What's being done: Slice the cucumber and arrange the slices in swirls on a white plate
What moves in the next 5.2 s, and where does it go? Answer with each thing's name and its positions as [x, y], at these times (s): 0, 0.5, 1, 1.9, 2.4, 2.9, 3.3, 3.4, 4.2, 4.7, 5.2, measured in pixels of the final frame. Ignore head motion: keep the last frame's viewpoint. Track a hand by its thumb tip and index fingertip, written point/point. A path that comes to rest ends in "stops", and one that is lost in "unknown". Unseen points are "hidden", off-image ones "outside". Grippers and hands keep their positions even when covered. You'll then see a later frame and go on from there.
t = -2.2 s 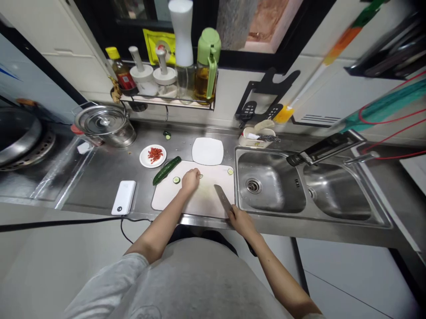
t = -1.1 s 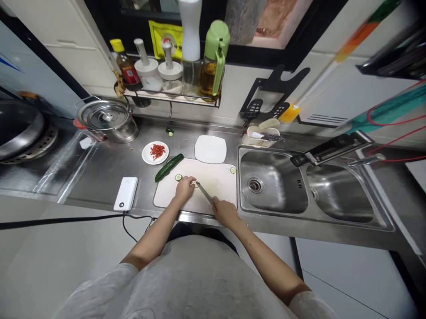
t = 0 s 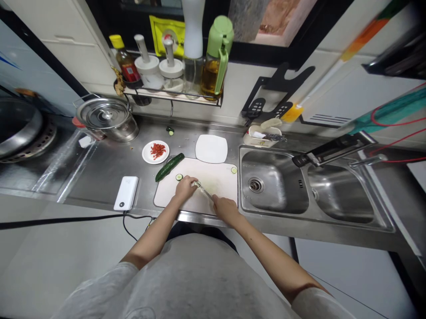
cleaver with black handle: [210, 198] [210, 197] [212, 198] [222, 208] [221, 208] [221, 206] [236, 201] [242, 199] [244, 194] [244, 190] [246, 188]
thin cucumber slice: [196, 184] [196, 184] [197, 184] [199, 185] [180, 176] [180, 176] hidden hidden hidden hidden hidden
left hand: [196, 185]/[197, 181] [196, 186]/[198, 181] [196, 186]/[198, 181] [197, 184]/[197, 183] [177, 176]/[178, 173] [177, 176]/[177, 174] [182, 172]/[182, 170] [184, 172]/[184, 169] [193, 167]/[193, 165] [196, 154]/[194, 149] [197, 152]/[196, 148]
right hand: [216, 203]/[215, 201] [217, 203]/[215, 201] [219, 205]/[216, 203] [228, 216]/[224, 212] [227, 216]/[224, 212] [228, 215]/[224, 210] [233, 206]/[235, 207] [236, 204]/[237, 207] [236, 200]/[242, 199] [235, 198]/[243, 193] [243, 188]/[248, 183]

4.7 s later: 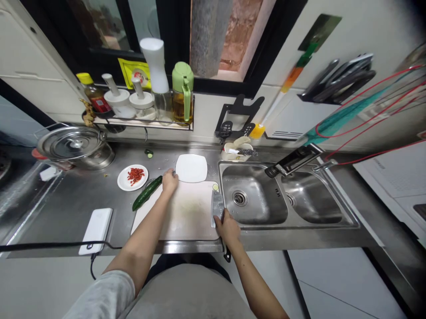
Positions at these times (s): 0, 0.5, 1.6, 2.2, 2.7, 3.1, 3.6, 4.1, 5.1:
square white plate: [192, 168] [192, 168] [193, 180] [187, 215] stops
thin cucumber slice: hidden hidden hidden [159, 201] [159, 201] [159, 201] [159, 201] [158, 201] [178, 215]
left hand: [175, 175]/[173, 169] [177, 172]/[176, 168] [173, 189]/[174, 184] [165, 222]/[167, 214] [165, 222]/[167, 214] [165, 222]/[167, 214] [156, 209]/[155, 204] [157, 203]/[155, 200] [179, 216]/[175, 214]
right hand: [218, 216]/[225, 209] [223, 205]/[228, 199] [213, 182]/[211, 180] [208, 217]/[207, 214] [207, 216]/[206, 214] [208, 217]/[206, 213] [206, 214]/[206, 217] [195, 242]/[194, 244] [182, 211]/[179, 213]

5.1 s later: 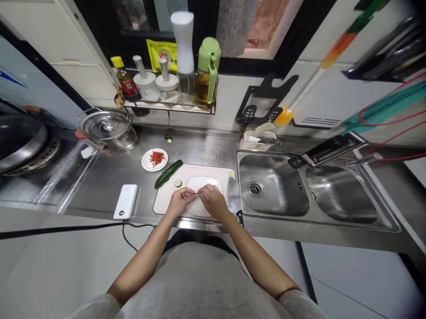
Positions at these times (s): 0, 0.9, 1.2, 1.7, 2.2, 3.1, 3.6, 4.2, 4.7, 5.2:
thin cucumber slice: [197, 195] [199, 192] [200, 192] [204, 181] stops
left hand: [199, 195]/[194, 194] [200, 191]/[197, 194] [200, 191]/[197, 190] [203, 183]/[202, 179] [201, 181]/[203, 176] [202, 181]/[204, 176] [202, 181]/[204, 176] [203, 181]/[204, 176] [203, 181]/[204, 176] [188, 183]/[189, 179]
right hand: [201, 192]/[198, 194] [201, 194]/[201, 196] [202, 193]/[201, 196] [204, 183]/[205, 186] [207, 181]/[207, 181] [208, 183]/[208, 183] [207, 190]/[205, 189] stops

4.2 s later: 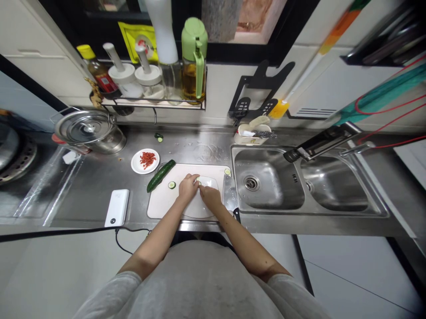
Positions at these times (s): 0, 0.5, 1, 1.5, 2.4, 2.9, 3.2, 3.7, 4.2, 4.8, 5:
thin cucumber slice: hidden hidden hidden hidden [172, 185] [179, 190] [188, 196] [191, 198] [191, 195] [193, 201] [196, 202]
left hand: [197, 181]/[199, 176] [197, 181]/[199, 175] [182, 185]/[183, 180] [172, 196]/[172, 195] [171, 186]/[170, 185] [178, 191]/[175, 191] [186, 198]/[184, 196] [188, 195]/[192, 195] [192, 201]/[191, 189] [197, 203]/[194, 198] [197, 204]/[196, 202]
right hand: [202, 189]/[200, 188] [201, 188]/[201, 188] [200, 191]/[199, 187] [199, 209]/[195, 206] [200, 225]/[197, 225] [201, 211]/[197, 206] [193, 196]/[193, 192] [195, 198]/[193, 200] [194, 200]/[196, 202] [196, 202]/[199, 204] [196, 204]/[198, 206]

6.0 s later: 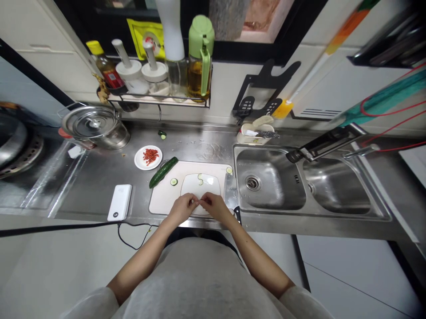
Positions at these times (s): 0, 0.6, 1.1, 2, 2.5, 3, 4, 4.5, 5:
thin cucumber slice: [200, 200] [202, 189] [202, 179] stops
left hand: [197, 202]/[198, 203] [200, 191]/[200, 192] [199, 180]/[199, 180] [197, 179]/[198, 179] [197, 180]/[197, 178] [199, 178]/[196, 177] [189, 180]/[188, 179] [173, 183]/[170, 178] [174, 182]/[173, 182]
right hand: [200, 201]/[202, 204] [206, 190]/[204, 192] [206, 178]/[204, 179] [205, 176]/[205, 177] [205, 176]/[205, 175] [206, 177]/[208, 177] [215, 178]/[215, 180] [218, 197]/[217, 198] [217, 198]/[216, 199]

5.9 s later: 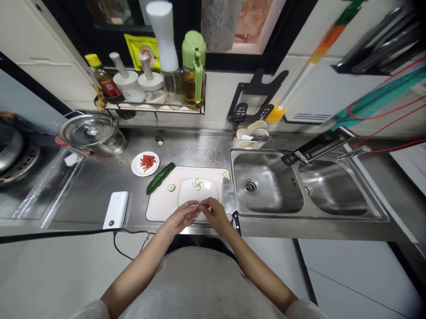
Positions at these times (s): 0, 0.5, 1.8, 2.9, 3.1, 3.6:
thin cucumber slice: [199, 206] [199, 199] [211, 195] stops
left hand: [198, 205]/[197, 203] [199, 204]/[197, 194] [207, 197]/[212, 192] [209, 196]/[212, 190] stops
right hand: [202, 206]/[199, 208] [202, 204]/[201, 205] [213, 200]/[215, 200] stops

